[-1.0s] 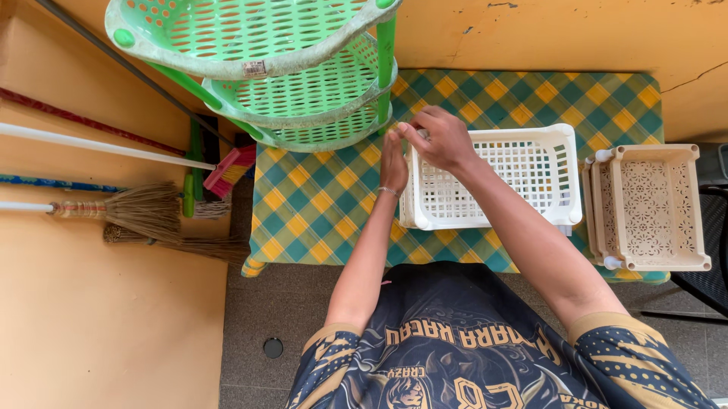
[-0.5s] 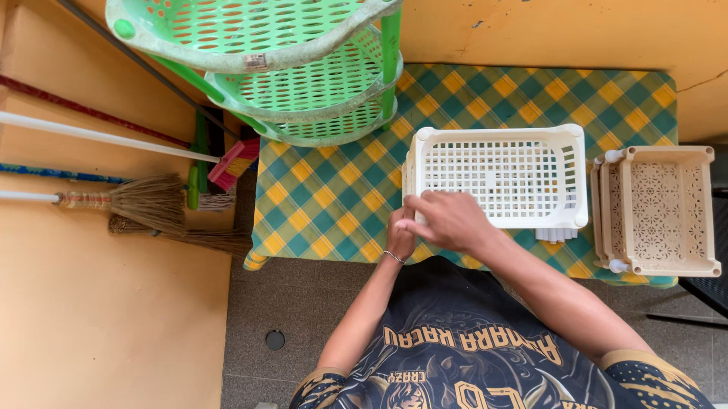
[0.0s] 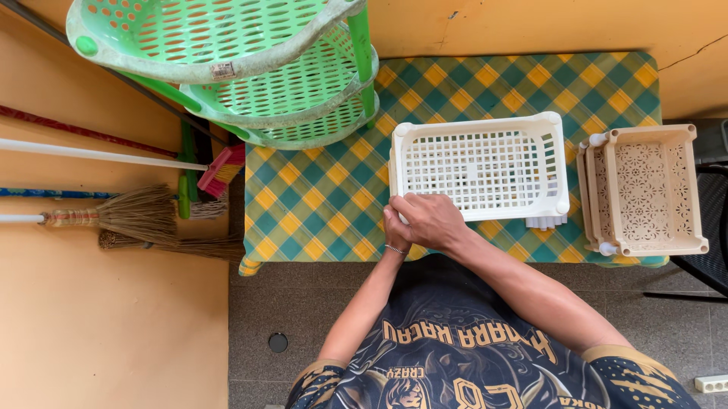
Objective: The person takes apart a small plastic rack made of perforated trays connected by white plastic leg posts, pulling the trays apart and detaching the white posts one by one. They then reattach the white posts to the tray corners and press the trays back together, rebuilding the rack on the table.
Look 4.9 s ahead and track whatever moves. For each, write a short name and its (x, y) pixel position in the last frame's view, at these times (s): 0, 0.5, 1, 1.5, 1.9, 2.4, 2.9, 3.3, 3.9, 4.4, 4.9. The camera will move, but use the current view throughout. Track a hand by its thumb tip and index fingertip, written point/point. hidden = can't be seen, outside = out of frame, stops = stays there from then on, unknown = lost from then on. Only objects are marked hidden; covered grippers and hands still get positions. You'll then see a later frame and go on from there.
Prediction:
white perforated plastic tray rack: (479, 169) (476, 169) (475, 167) (431, 168) (427, 167) (428, 167) (439, 165) (429, 164) (428, 167) (433, 167) (439, 169)
left hand: (414, 206)/(411, 203) (390, 203)/(400, 205) (472, 213)/(468, 196) (505, 211)/(503, 199) (497, 214)/(499, 201) (490, 214)/(498, 202) (514, 229)/(519, 196) (512, 125)/(486, 108) (501, 127)/(489, 111) (508, 122)/(497, 115) (520, 118)/(500, 114)
right hand: (388, 213)/(399, 210) (390, 225)/(395, 203) (543, 215)/(551, 202) (478, 215)/(479, 200) (473, 214)/(474, 201) (476, 212)/(475, 197) (490, 215)/(487, 192) (494, 149)/(500, 131) (481, 139)/(484, 118) (492, 136)/(488, 120) (504, 124)/(488, 126)

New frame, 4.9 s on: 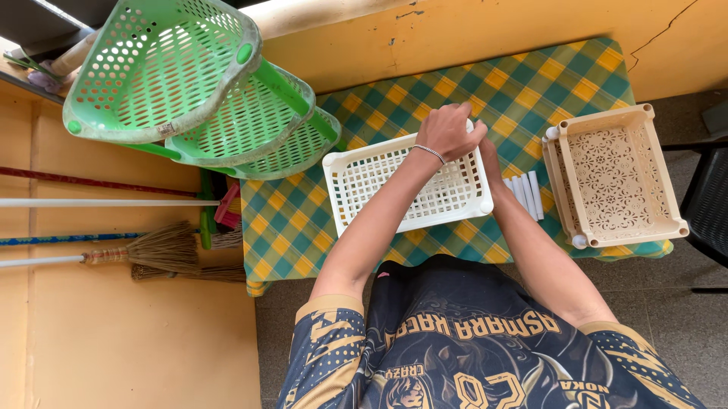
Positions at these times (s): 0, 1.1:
left hand: (480, 124)/(464, 122) (364, 215)/(344, 192)
right hand: (470, 131)/(457, 134) (489, 201)/(499, 167)

